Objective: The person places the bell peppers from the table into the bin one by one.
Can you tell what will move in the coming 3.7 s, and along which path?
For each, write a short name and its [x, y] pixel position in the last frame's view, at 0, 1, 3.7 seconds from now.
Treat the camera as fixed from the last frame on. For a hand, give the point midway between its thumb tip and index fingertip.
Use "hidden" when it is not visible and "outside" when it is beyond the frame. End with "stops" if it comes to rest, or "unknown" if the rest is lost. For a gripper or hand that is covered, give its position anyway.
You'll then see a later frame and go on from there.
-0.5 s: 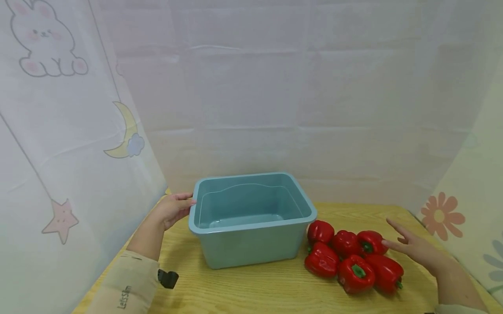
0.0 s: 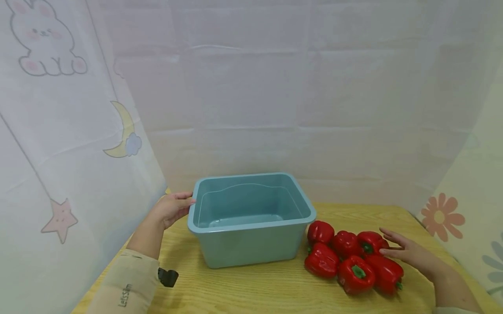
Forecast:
right hand: [388, 241] [394, 254] unknown

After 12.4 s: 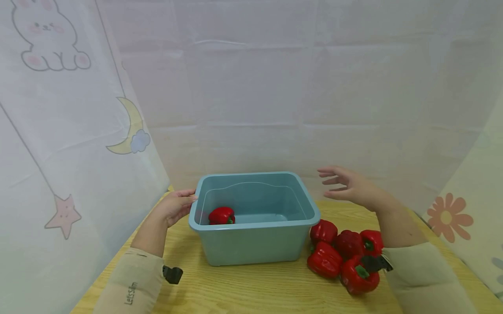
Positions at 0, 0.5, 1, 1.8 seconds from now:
right hand: [326, 184] [344, 190] [358, 197] [380, 206]

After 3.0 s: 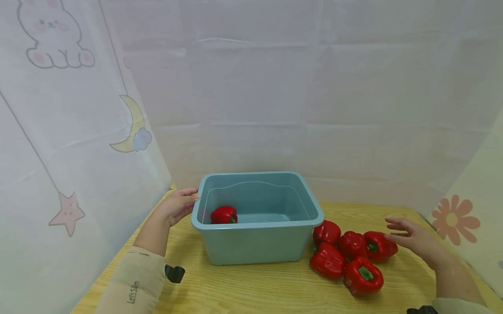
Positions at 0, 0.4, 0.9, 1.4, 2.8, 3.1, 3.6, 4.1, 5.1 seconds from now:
red bell pepper: [380, 246] [380, 246] [380, 246] [380, 246] [382, 245] [383, 241] [386, 231] [388, 221] [372, 193]
right hand: [392, 229] [390, 235] [388, 240] [390, 242] [394, 243] [395, 237] unknown

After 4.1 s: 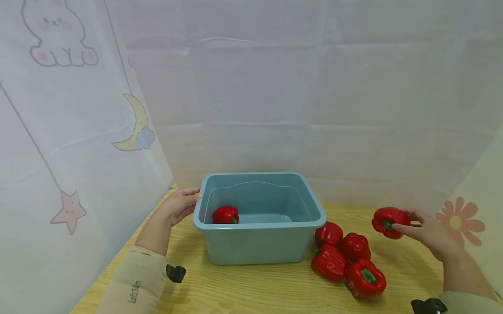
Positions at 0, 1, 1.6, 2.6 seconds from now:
red bell pepper: [391, 222] [375, 194] [353, 183] [313, 180]
right hand: [403, 220] [388, 191] [364, 180] [323, 177]

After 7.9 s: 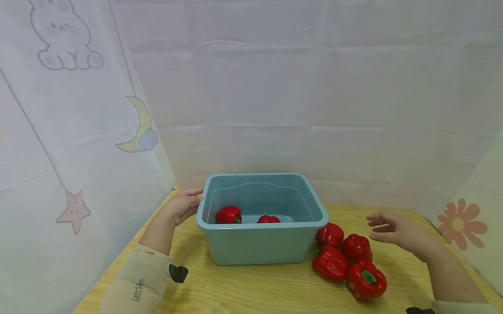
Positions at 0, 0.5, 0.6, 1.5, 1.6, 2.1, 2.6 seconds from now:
right hand: [375, 228] [377, 248] [377, 250] [373, 269] [372, 268] [374, 261] [373, 258]

